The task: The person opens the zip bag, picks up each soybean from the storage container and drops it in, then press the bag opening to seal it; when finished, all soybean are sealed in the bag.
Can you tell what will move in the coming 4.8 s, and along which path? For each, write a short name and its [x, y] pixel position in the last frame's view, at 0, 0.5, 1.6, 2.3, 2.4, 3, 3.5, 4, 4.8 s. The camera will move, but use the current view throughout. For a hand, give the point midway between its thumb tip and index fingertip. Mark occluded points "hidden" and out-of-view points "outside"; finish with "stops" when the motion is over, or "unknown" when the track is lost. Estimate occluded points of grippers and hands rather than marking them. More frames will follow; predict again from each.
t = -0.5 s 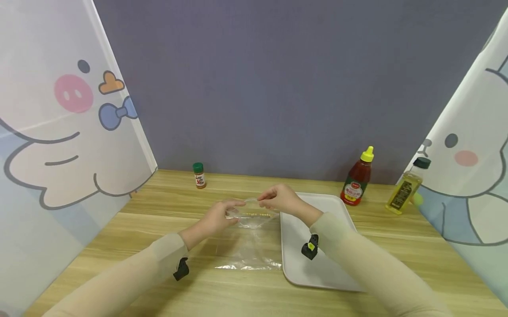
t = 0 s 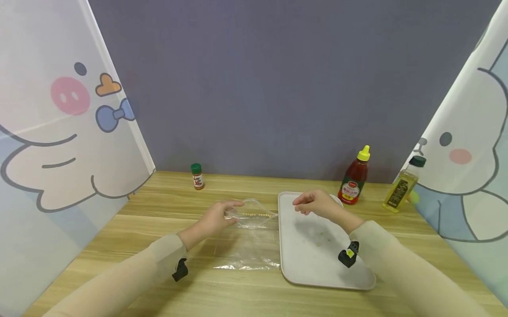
small yellow soybean: [321, 234] [321, 234] [322, 234] [281, 205] [275, 205] hidden hidden hidden hidden
right hand: [296, 209] [320, 227] [324, 238] [283, 211] [275, 210] [261, 206] [295, 209] [322, 221] [332, 248]

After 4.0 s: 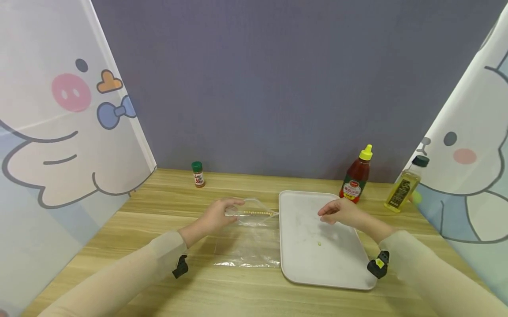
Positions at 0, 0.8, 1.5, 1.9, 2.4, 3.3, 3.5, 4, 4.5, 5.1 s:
small yellow soybean: [329, 239] [329, 239] [327, 239] [310, 217] [276, 205] hidden hidden hidden hidden hidden
right hand: [322, 221] [333, 248] [331, 245] [314, 224] [278, 211] [273, 206] [290, 212] [317, 235] [322, 252] [318, 245]

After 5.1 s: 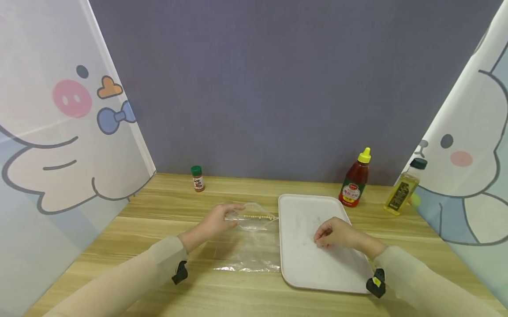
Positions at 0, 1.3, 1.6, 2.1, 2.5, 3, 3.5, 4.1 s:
small yellow soybean: [316, 242] [255, 205] hidden hidden hidden hidden hidden hidden
left hand: [240, 219] [243, 218] [242, 218] [241, 217] [241, 215] [237, 211] [244, 205] [232, 204]
right hand: [318, 248] [254, 209] [260, 208] [271, 216] [273, 220] [270, 215] [274, 215] [277, 212]

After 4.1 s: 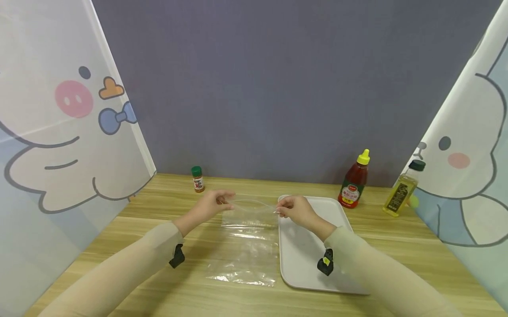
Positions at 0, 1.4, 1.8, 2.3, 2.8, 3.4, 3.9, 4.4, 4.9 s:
left hand: [233, 204] [220, 207] [247, 203] [273, 211] [269, 214] [257, 212] [245, 211] [231, 210] [223, 211]

